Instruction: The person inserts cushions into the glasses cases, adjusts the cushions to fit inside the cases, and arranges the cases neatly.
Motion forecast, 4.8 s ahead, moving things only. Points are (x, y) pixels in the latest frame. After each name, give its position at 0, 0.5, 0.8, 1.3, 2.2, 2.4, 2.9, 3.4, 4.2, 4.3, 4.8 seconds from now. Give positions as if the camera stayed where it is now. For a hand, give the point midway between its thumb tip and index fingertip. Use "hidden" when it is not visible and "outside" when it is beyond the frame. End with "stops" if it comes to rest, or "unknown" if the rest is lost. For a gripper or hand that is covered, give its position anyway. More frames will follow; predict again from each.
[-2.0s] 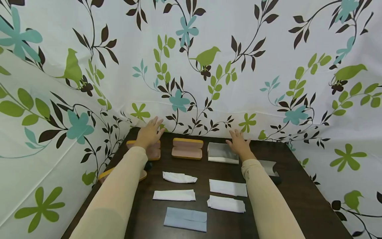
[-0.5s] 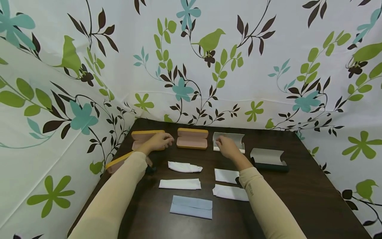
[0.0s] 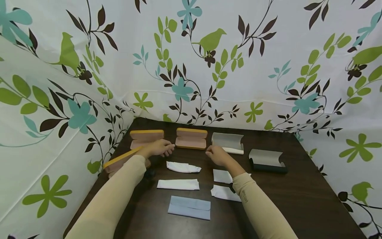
folded white cloth cushion: (183, 167) (183, 167) (183, 167) (183, 168) (182, 169) (182, 168) (181, 166) (183, 163) (190, 159) (192, 159) (200, 157)
left hand: (171, 149) (174, 157) (174, 160) (173, 166) (170, 168) (170, 167) (170, 166) (172, 163) (180, 159) (182, 159) (190, 157)
right hand: (205, 154) (198, 162) (194, 166) (191, 171) (191, 173) (190, 172) (190, 170) (193, 167) (200, 162) (202, 162) (209, 161)

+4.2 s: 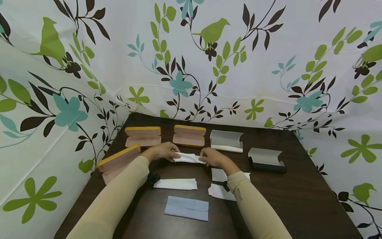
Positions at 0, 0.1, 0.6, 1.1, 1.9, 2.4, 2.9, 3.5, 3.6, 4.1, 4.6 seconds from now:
folded white cloth cushion: (189, 158) (191, 158) (198, 156) (207, 152) (221, 146) (226, 142) stops
left hand: (178, 158) (180, 158) (188, 156) (196, 152) (209, 145) (214, 140) (215, 138) (212, 145) (211, 145) (212, 147) (215, 147)
right hand: (199, 162) (201, 161) (208, 160) (217, 155) (230, 148) (235, 143) (237, 141) (230, 145) (230, 145) (232, 144) (227, 143)

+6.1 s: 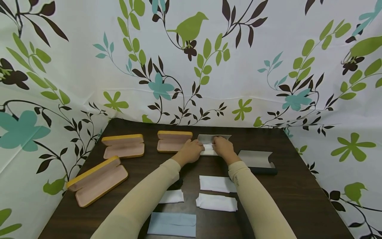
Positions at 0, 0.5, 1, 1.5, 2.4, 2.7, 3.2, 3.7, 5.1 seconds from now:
folded white cloth cushion: (172, 197) (172, 197) (172, 197) (172, 197) (172, 197) (172, 197) (172, 197) (172, 197) (158, 198)
left hand: (200, 153) (203, 145) (206, 142) (203, 152) (201, 161) (193, 162) (166, 169) (149, 184) (141, 200)
right hand: (212, 146) (218, 139) (223, 140) (224, 152) (225, 161) (220, 162) (200, 169) (182, 179) (173, 203)

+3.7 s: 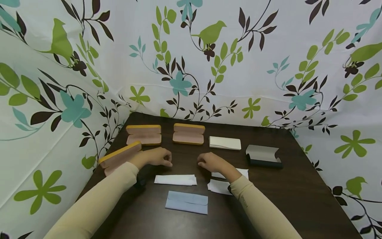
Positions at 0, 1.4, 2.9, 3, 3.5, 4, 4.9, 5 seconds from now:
folded white cloth cushion: (175, 180) (176, 179) (178, 172) (178, 172) (180, 166) (182, 159) (184, 151) (184, 150)
left hand: (168, 167) (161, 179) (162, 175) (162, 174) (166, 168) (166, 159) (169, 148) (169, 147)
right hand: (196, 165) (188, 184) (193, 177) (193, 176) (193, 171) (193, 163) (196, 155) (197, 154)

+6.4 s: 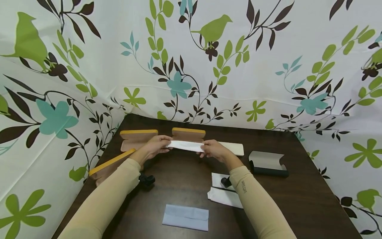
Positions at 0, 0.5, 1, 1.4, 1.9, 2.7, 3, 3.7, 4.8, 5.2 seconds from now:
left hand: (169, 141) (170, 139) (172, 140) (172, 140) (171, 138) (172, 142) (171, 140) (173, 150) (176, 134) (174, 150)
right hand: (198, 149) (197, 146) (199, 145) (200, 144) (200, 142) (199, 144) (200, 143) (196, 146) (201, 134) (197, 153)

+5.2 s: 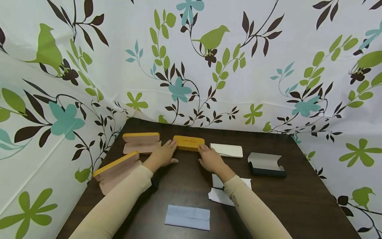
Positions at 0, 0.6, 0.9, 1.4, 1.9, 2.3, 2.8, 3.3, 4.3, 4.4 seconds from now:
folded white cloth cushion: (218, 182) (218, 182) (218, 182) (218, 182) (218, 182) (234, 183) (234, 183) (234, 182) (229, 180) (229, 180)
left hand: (175, 152) (172, 152) (172, 152) (186, 159) (210, 168) (219, 176) (220, 182) (218, 180) (214, 178) (213, 178)
right hand: (197, 154) (197, 157) (198, 156) (211, 160) (235, 176) (244, 184) (246, 187) (247, 188) (242, 185) (241, 185)

